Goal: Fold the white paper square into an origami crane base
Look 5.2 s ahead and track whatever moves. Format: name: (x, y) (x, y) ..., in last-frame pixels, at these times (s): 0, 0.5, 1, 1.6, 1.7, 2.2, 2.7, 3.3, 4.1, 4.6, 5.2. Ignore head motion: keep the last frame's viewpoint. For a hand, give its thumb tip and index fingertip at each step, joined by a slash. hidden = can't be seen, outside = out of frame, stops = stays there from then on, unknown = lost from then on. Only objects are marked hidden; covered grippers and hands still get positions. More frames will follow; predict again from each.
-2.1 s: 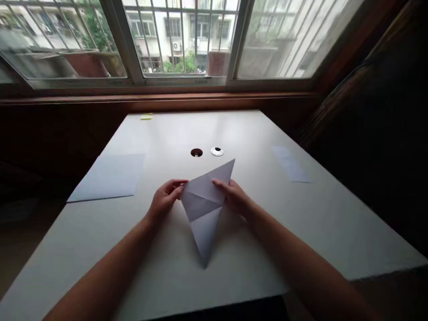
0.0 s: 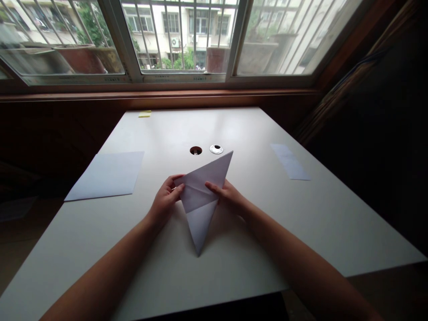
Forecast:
creased white paper square: (201, 194) (200, 194) (193, 192) (197, 178) (200, 176) (207, 164) (201, 164) (186, 170) (181, 170) (173, 167) (173, 163)
left hand: (185, 185)/(184, 177) (185, 185)/(181, 172) (179, 180)/(172, 170) (193, 192)/(185, 174) (197, 197)/(185, 173) (182, 183)/(170, 169) (182, 181)/(187, 184) (189, 188)/(189, 189) (187, 188)/(186, 188) (182, 183)/(180, 185) (176, 180)/(174, 181)
right hand: (207, 183)/(203, 182) (205, 189)/(203, 190) (206, 190)/(210, 195) (211, 181)/(212, 187) (212, 178)/(213, 185) (217, 173)/(217, 180) (214, 176)/(214, 181) (200, 185)/(202, 189) (203, 187)/(206, 187) (225, 170)/(228, 175) (226, 170)/(227, 174)

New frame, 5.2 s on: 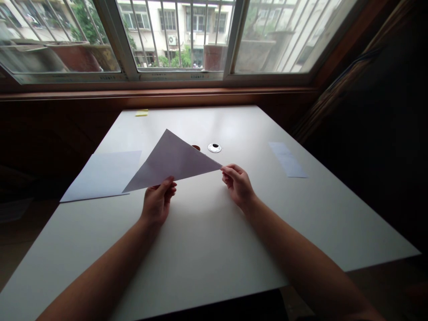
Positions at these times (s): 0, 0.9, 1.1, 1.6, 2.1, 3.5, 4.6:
creased white paper square: (170, 161) (186, 172) (189, 174) (190, 178) (190, 180) (202, 173) (207, 169)
left hand: (173, 179)/(171, 180) (183, 182)/(185, 189) (185, 187)/(188, 191) (186, 193)/(191, 188) (186, 195)/(192, 191) (171, 185)/(176, 181) (164, 181)/(165, 178)
right hand: (224, 168)/(225, 172) (202, 188)/(195, 185) (205, 186)/(197, 182) (203, 190)/(195, 187) (201, 192)/(194, 190) (217, 181)/(211, 180) (223, 176)/(219, 172)

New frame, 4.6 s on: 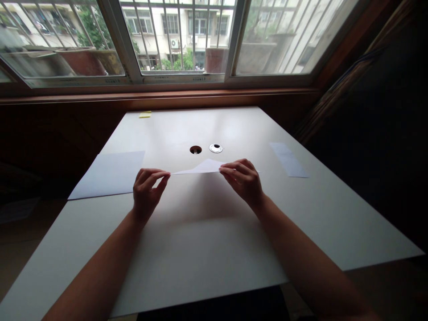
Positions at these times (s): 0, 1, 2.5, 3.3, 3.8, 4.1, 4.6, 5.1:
creased white paper square: (209, 167) (202, 172) (176, 170) (185, 177) (187, 176) (201, 169) (209, 160) (185, 176)
left hand: (167, 178)/(169, 176) (179, 186)/(183, 178) (170, 182)/(175, 179) (186, 192)/(193, 189) (182, 191)/(187, 189) (172, 183)/(176, 183) (160, 176)/(163, 172) (187, 191)/(192, 187)
right hand: (224, 174)/(220, 170) (216, 180)/(211, 178) (239, 165)/(235, 163) (206, 188)/(199, 187) (209, 184)/(202, 183) (227, 173)/(222, 170) (234, 168)/(230, 165) (203, 189)/(195, 186)

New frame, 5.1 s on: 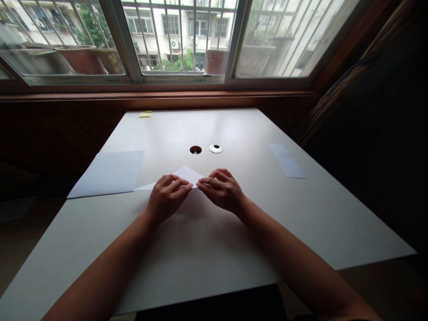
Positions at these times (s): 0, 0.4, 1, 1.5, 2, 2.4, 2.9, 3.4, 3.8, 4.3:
creased white paper square: (187, 176) (181, 175) (185, 175) (207, 188) (211, 175) (211, 174) (209, 176) stops
left hand: (189, 190)/(194, 187) (187, 190)/(193, 187) (182, 188)/(189, 182) (186, 192)/(194, 188) (175, 180)/(177, 177) (183, 191)/(184, 172) (185, 195)/(187, 175) (186, 196)/(190, 178) (185, 194)/(189, 179) (180, 188)/(186, 182)
right hand: (204, 189)/(197, 186) (206, 187)/(201, 187) (229, 171)/(224, 169) (216, 183)/(207, 181) (228, 171)/(227, 174) (225, 168)/(225, 174) (222, 170)/(223, 177) (221, 171)/(224, 179) (222, 172)/(223, 179) (226, 167)/(223, 179)

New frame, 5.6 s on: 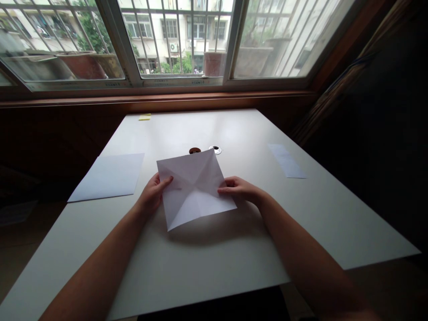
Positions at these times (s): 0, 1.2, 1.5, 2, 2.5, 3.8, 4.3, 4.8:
creased white paper square: (195, 187) (190, 183) (192, 179) (201, 173) (195, 176) (188, 178) stops
left hand: (173, 178)/(174, 172) (163, 180)/(170, 176) (158, 182)/(166, 176) (173, 182)/(172, 186) (169, 184)/(167, 184) (181, 191)/(185, 187) (186, 195)/(189, 179) (185, 196)/(188, 183)
right hand: (220, 192)/(218, 194) (214, 189)/(207, 187) (218, 183)/(214, 184) (222, 176)/(226, 178) (219, 180)/(209, 176) (205, 193)/(198, 185) (203, 193)/(196, 186) (204, 190)/(198, 191)

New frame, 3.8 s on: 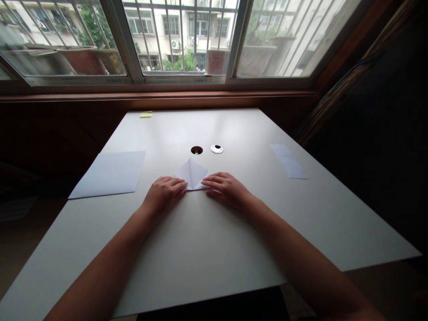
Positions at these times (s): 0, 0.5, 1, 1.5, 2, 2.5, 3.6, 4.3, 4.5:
creased white paper square: (192, 177) (192, 177) (192, 179) (194, 176) (193, 176) (185, 172) (195, 175) (210, 158) (208, 154)
left hand: (184, 190)/(188, 185) (189, 193)/(192, 178) (189, 195)/(192, 182) (186, 191)/(195, 187) (189, 191)/(198, 187) (179, 184)/(186, 180) (187, 189)/(196, 184) (163, 175)/(166, 170) (164, 176)/(167, 171)
right hand: (209, 192)/(201, 184) (206, 192)/(200, 185) (208, 189)/(201, 190) (209, 191)/(202, 190) (204, 192)/(197, 191) (220, 181)/(215, 180) (213, 185)/(205, 183) (233, 169)/(229, 164) (231, 170)/(226, 166)

